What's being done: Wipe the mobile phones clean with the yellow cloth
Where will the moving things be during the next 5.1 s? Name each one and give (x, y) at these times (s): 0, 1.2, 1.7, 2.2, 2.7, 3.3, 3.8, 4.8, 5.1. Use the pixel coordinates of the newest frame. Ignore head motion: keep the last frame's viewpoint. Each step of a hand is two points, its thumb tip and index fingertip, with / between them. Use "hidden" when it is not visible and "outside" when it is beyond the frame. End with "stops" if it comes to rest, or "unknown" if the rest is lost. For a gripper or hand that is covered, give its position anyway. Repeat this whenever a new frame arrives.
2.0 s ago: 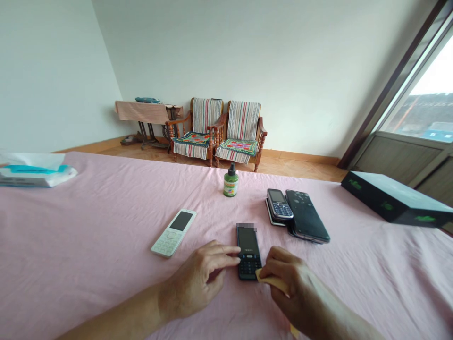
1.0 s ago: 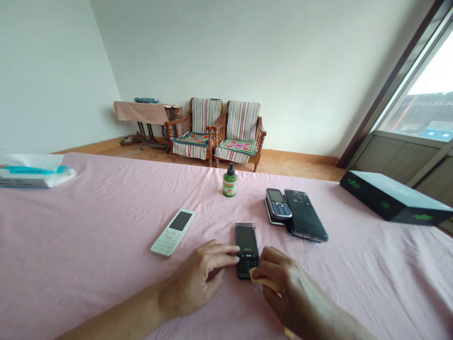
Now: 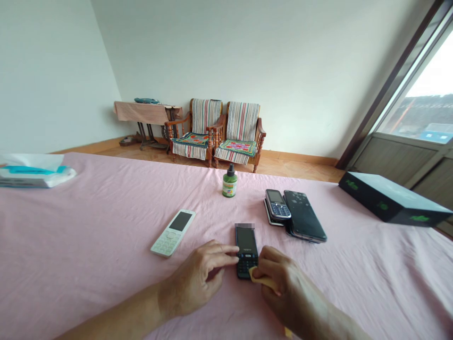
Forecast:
yellow cloth: (263, 280) (247, 272) (245, 260) (257, 275) (271, 270) (268, 275) (265, 278) (259, 277) (280, 258)
left hand: (220, 270)/(246, 263) (221, 270)/(245, 251) (220, 270)/(242, 243) (219, 271)/(245, 258) (219, 272)/(246, 265) stops
right hand: (264, 280)/(255, 294) (250, 270)/(241, 285) (253, 263)/(239, 276) (262, 274)/(253, 288) (275, 272)/(266, 284) (269, 273)/(264, 290) (264, 274)/(257, 291) (260, 273)/(254, 292) (268, 255)/(264, 261)

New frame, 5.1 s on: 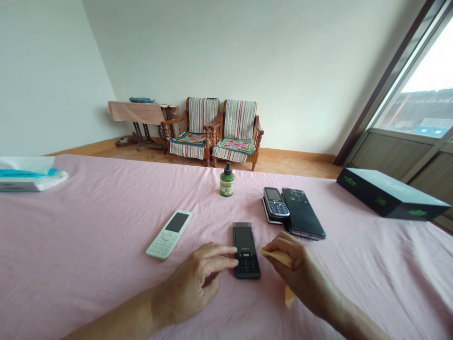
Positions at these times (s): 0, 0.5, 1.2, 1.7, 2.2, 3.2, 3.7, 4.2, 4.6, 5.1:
yellow cloth: (279, 258) (283, 258) (274, 265) (265, 278) (262, 267) (256, 268) (252, 262) (254, 272) (249, 256) (243, 259)
left hand: (216, 274)/(244, 267) (214, 277)/(243, 264) (222, 280)/(254, 272) (224, 282)/(249, 280) (221, 280)/(249, 277) (215, 274)/(244, 273) (217, 275)/(241, 270) (217, 272)/(240, 270) (216, 272)/(241, 268) (217, 268)/(241, 250)
right hand: (266, 255)/(262, 261) (268, 253)/(264, 261) (263, 263)/(255, 265) (262, 273)/(248, 283) (262, 266)/(252, 280) (258, 268)/(245, 279) (256, 262)/(242, 269) (258, 271)/(242, 276) (252, 261)/(238, 264) (249, 264)/(234, 266)

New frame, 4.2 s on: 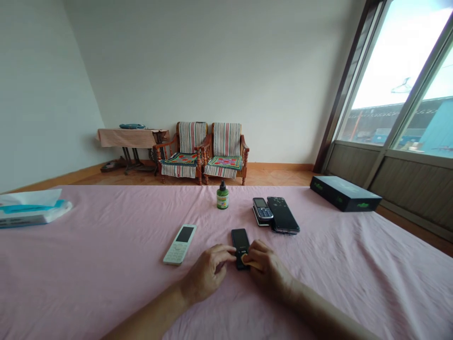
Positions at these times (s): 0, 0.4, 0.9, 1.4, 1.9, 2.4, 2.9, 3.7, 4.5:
yellow cloth: (251, 263) (245, 253) (241, 255) (242, 269) (244, 271) (266, 254) (263, 251) (250, 261) (238, 265)
left hand: (222, 267)/(240, 262) (221, 268)/(240, 261) (222, 264)/(239, 248) (221, 266)/(241, 251) (221, 268)/(242, 256) (221, 268)/(244, 255) (238, 278)/(244, 249) (229, 259)/(230, 264) (232, 262)/(231, 269)
right hand: (253, 263)/(242, 268) (248, 256)/(238, 260) (246, 259)/(235, 262) (245, 266)/(239, 276) (245, 267)/(247, 282) (266, 256)/(258, 262) (249, 247)/(249, 249) (239, 257)/(240, 261) (238, 259)/(228, 265)

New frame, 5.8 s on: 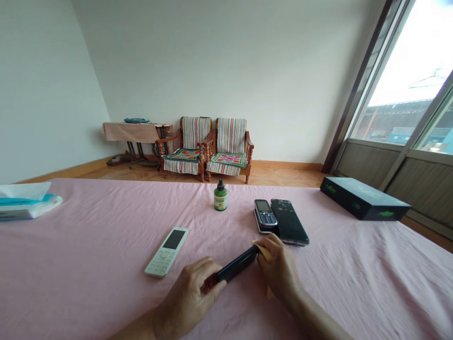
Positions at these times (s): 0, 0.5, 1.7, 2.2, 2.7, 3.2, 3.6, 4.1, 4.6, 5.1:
black keypad phone: (235, 266) (234, 265) (230, 268) (234, 264) (231, 258) (232, 256) (233, 256) (234, 257) (235, 267) (233, 262)
yellow cloth: (264, 254) (264, 255) (248, 264) (262, 258) (264, 257) (267, 267) (267, 269) (270, 269) (268, 269) (237, 289)
left hand: (221, 280)/(225, 283) (219, 280)/(224, 283) (219, 279)/(225, 281) (220, 279)/(224, 282) (221, 264)/(218, 274) (225, 263)/(223, 243) (222, 262)/(228, 247) (223, 286)/(233, 252) (231, 297)/(236, 262) (230, 288)/(231, 287)
right hand: (261, 252)/(250, 246) (261, 255)/(252, 260) (251, 255)/(239, 261) (262, 259)/(258, 269) (257, 253)/(251, 259) (255, 246)/(252, 242) (255, 247)/(252, 245) (256, 246)/(253, 247) (253, 247)/(250, 250) (238, 278)/(223, 275)

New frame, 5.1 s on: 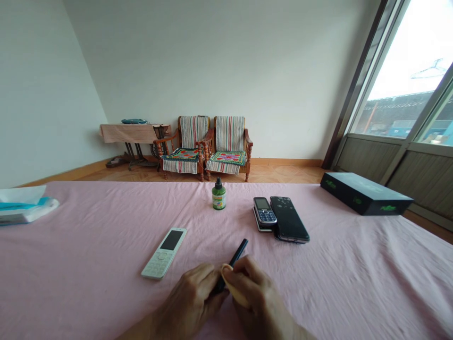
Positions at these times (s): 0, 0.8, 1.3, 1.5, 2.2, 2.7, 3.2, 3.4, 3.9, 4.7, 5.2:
black keypad phone: (232, 262) (231, 266) (228, 269) (230, 263) (230, 264) (232, 263) (231, 269) (226, 262) (220, 262) stops
yellow cloth: (236, 290) (259, 255) (253, 259) (236, 287) (233, 289) (231, 293) (259, 256) (258, 260) (247, 281) (242, 281) (237, 284)
left hand: (229, 289)/(230, 287) (226, 287)/(231, 288) (225, 286)/(229, 290) (226, 285)/(231, 289) (226, 285)/(229, 291) (225, 286)/(228, 293) (222, 287)/(224, 293) (219, 275)/(227, 267) (217, 272)/(226, 256) (221, 270)/(226, 256) (220, 271)/(226, 257)
right hand: (237, 278)/(221, 276) (250, 244)/(241, 245) (249, 254)/(238, 260) (236, 279)/(220, 281) (236, 281)/(221, 283) (232, 286)/(217, 286) (257, 250)/(246, 252) (251, 253)/(241, 256) (244, 278)/(229, 259) (244, 280)/(228, 258) (236, 286)/(221, 264)

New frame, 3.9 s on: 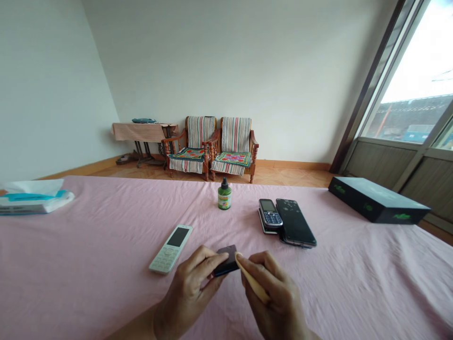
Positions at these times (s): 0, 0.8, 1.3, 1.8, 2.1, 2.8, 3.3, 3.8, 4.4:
black keypad phone: (225, 261) (225, 260) (226, 260) (227, 260) (228, 265) (235, 263) (236, 273) stops
yellow cloth: (253, 280) (248, 281) (242, 283) (231, 283) (255, 278) (247, 286) (251, 279) (250, 282) (246, 293)
left hand: (222, 271)/(232, 255) (227, 268)/(232, 255) (226, 269)/(232, 256) (225, 271)/(231, 257) (225, 278)/(234, 263) (228, 290)/(234, 245) (230, 296)/(236, 252) (235, 311)/(238, 260) (234, 316)/(237, 269)
right hand: (249, 278)/(235, 258) (249, 279)/(235, 257) (242, 285)/(228, 262) (238, 290)/(223, 268) (253, 275)/(236, 260) (241, 288)/(233, 296) (250, 280)/(238, 285) (251, 283)/(237, 287) (248, 289)/(237, 302)

